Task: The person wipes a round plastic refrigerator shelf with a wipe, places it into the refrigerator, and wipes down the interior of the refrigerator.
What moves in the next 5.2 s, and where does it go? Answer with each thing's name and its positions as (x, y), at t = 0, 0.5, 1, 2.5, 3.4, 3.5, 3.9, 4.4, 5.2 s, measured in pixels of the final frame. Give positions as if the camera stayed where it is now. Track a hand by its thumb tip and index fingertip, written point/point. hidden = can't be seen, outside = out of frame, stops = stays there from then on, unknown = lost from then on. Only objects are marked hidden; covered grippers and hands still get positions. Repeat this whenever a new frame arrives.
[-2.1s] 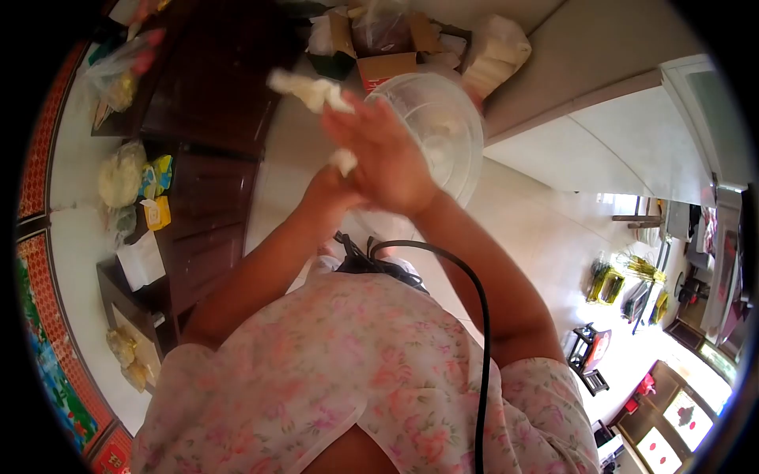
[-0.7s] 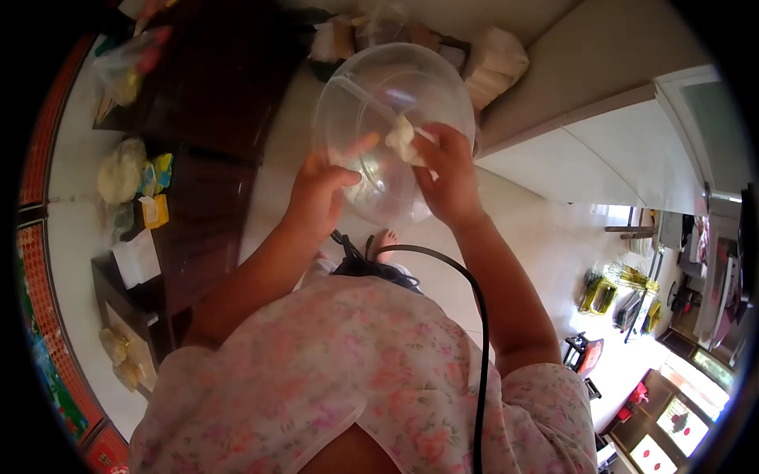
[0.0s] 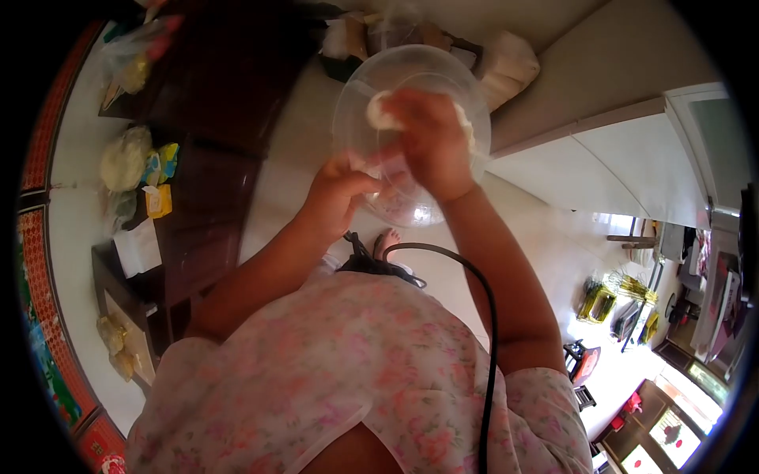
round clear plastic shelf: (410, 135) (414, 133) (408, 155) (363, 89) (180, 281) (180, 291) (197, 316) (193, 306) (188, 306)
crumpled yellowish wipe: (387, 111) (340, 146) (441, 102) (370, 182) hidden hidden hidden hidden hidden
left hand: (374, 178)/(383, 164) (382, 180)/(384, 156) (381, 191)/(370, 185) (345, 167)/(334, 135) (189, 305)/(189, 307) (191, 313)/(190, 315) (204, 328)/(206, 330) (201, 317)/(204, 320) (197, 315)/(200, 323)
right hand: (414, 117)/(402, 95) (383, 151)/(357, 137) (448, 118)/(440, 98) (358, 196)/(346, 191) (190, 187)/(192, 182) (157, 205)/(157, 201) (160, 200)/(157, 201) (153, 195)/(152, 193) (154, 198)/(154, 195)

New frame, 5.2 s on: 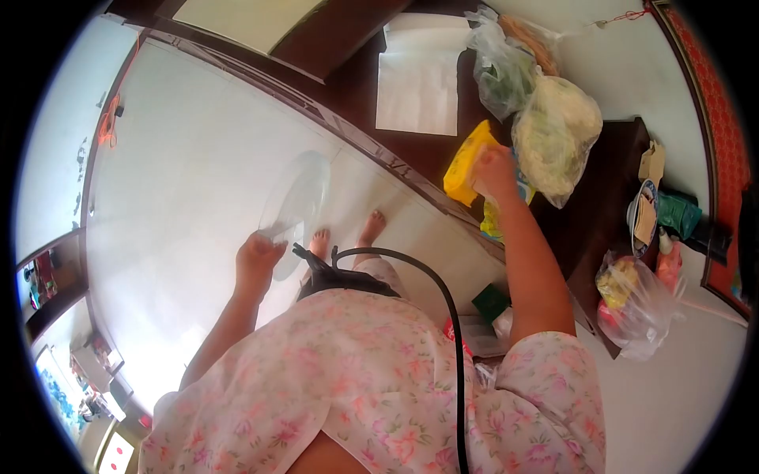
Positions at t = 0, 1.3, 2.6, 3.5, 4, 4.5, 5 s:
round clear plastic shelf: (298, 213) (355, 196) outside outside outside outside outside
white wet wipe: hidden (337, 210) (349, 465) outside outside outside outside
left hand: (283, 241)/(271, 248) (314, 229)/(319, 203) outside outside outside outside outside
right hand: (479, 158)/(483, 158) (343, 221)/(329, 173) outside/(363, 467) outside outside outside outside

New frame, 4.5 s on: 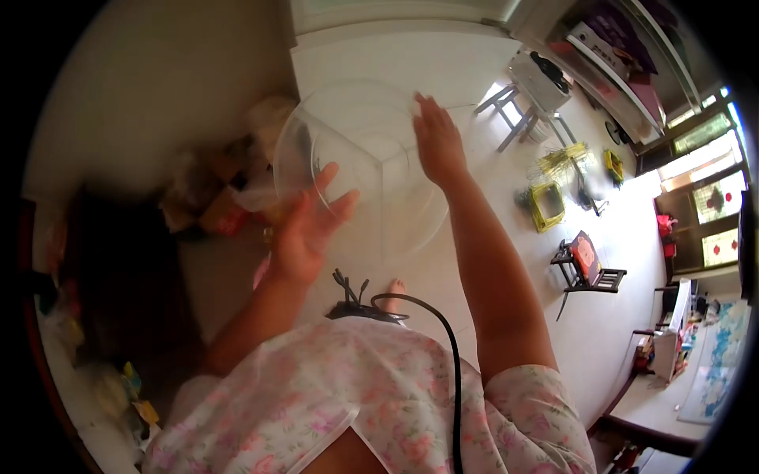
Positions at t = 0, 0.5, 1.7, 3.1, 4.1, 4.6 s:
round clear plastic shelf: (368, 166) (312, 102) (275, 140) (289, 153) (353, 200) (354, 216)
white wet wipe: (417, 109) (373, 183) (318, 161) (358, 151) (420, 140) (414, 171)
left hand: (296, 186)/(317, 183) (293, 184)/(311, 156) (253, 205)/(268, 177) (253, 206)/(267, 196) (313, 259)/(310, 231) (292, 261)/(307, 247)
right hand: (416, 117)/(418, 93) (407, 157)/(382, 153) (315, 175)/(319, 131) (345, 194)/(347, 160) (439, 106)/(414, 119) (437, 155)/(410, 158)

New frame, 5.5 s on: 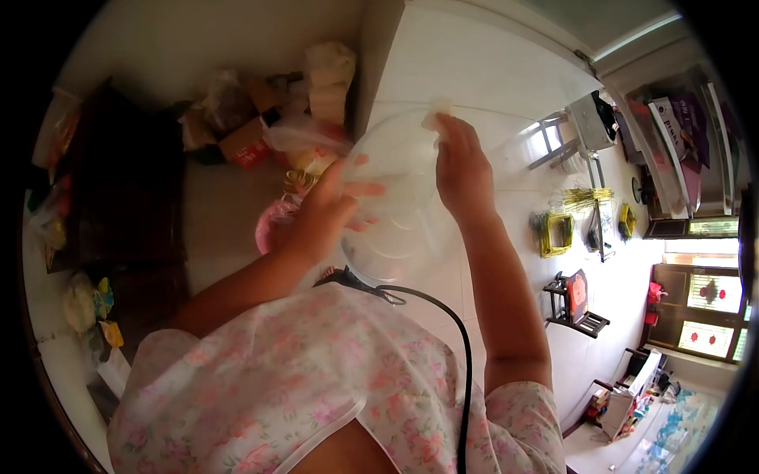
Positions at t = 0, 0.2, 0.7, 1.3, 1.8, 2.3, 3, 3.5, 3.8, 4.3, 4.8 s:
round clear plastic shelf: (407, 196) (403, 191) (413, 200) (393, 191) (389, 195) (389, 199) (394, 211) (398, 199) (406, 200) (396, 201) (400, 194)
white wet wipe: (438, 116) (441, 114) (382, 150) (393, 184) hidden hidden (419, 172) (342, 167) (378, 152) (427, 133) (448, 142)
left hand: (352, 197)/(358, 157) (355, 200)/(357, 156) (362, 189)/(361, 162) (338, 176)/(341, 157) (346, 177)/(346, 159) (340, 169)/(345, 157) (348, 184)/(350, 164) (330, 167)/(332, 149) (339, 173)/(346, 162) (328, 167)/(334, 156) (334, 164)/(342, 152)
right hand: (449, 143)/(445, 113) (429, 143)/(435, 117) (383, 174)/(372, 156) (398, 199)/(395, 194) (374, 204)/(360, 196) (363, 211)/(344, 213) (425, 192)/(420, 187) (339, 238)/(342, 189) (348, 194)/(345, 163) (427, 154)/(418, 136) (441, 160)/(438, 149)

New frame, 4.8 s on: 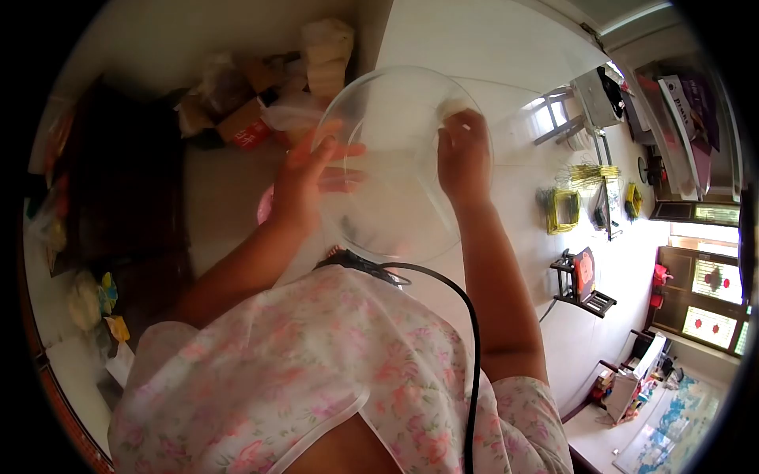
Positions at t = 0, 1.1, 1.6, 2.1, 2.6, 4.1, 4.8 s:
round clear plastic shelf: (403, 164) (375, 136) (393, 125) (377, 117) (384, 118) (385, 143) (396, 156)
white wet wipe: (453, 110) (417, 182) (408, 165) (396, 142) (406, 131) (394, 138) hidden
left hand: (331, 134)/(340, 123) (295, 115)/(306, 107) (322, 109)/(334, 103) (293, 112)/(306, 105) (308, 118)/(316, 111) (319, 127)/(331, 121) (330, 135)/(342, 131)
right hand: (446, 128)/(443, 118) (421, 192)/(420, 189) (368, 166)/(365, 157) (397, 178)/(386, 152) (400, 173)/(397, 139) (401, 126)/(404, 121) (371, 170)/(376, 172)

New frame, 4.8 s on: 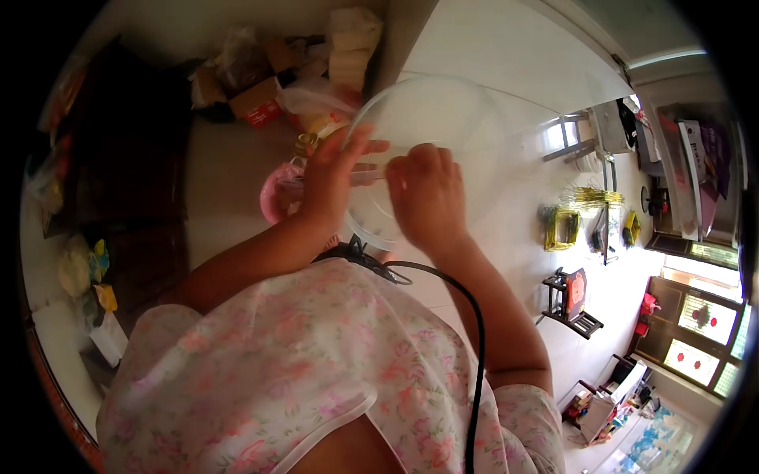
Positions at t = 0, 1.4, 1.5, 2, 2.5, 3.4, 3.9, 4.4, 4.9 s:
round clear plastic shelf: (423, 161) (417, 134) (417, 126) (443, 129) (435, 121) (412, 134) (423, 132) (419, 132) (407, 132)
white wet wipe: hidden (472, 181) (458, 197) (457, 198) (488, 199) (484, 209) (457, 201) (408, 208) (488, 179)
left hand: (361, 129)/(371, 127) (343, 108)/(354, 105) (338, 103)/(350, 100) (367, 108)/(378, 100) (352, 104)/(365, 98) (343, 114)/(351, 109) (357, 116)/(364, 109) (355, 118)/(363, 109) (337, 118)/(346, 115)
right hand: (397, 171)/(401, 174) (479, 183)/(481, 172) (461, 197)/(461, 190) (457, 193)/(459, 191) (498, 191)/(480, 188) (469, 215)/(493, 196) (458, 190)/(469, 191) (410, 201)/(408, 195) (497, 176)/(492, 163)

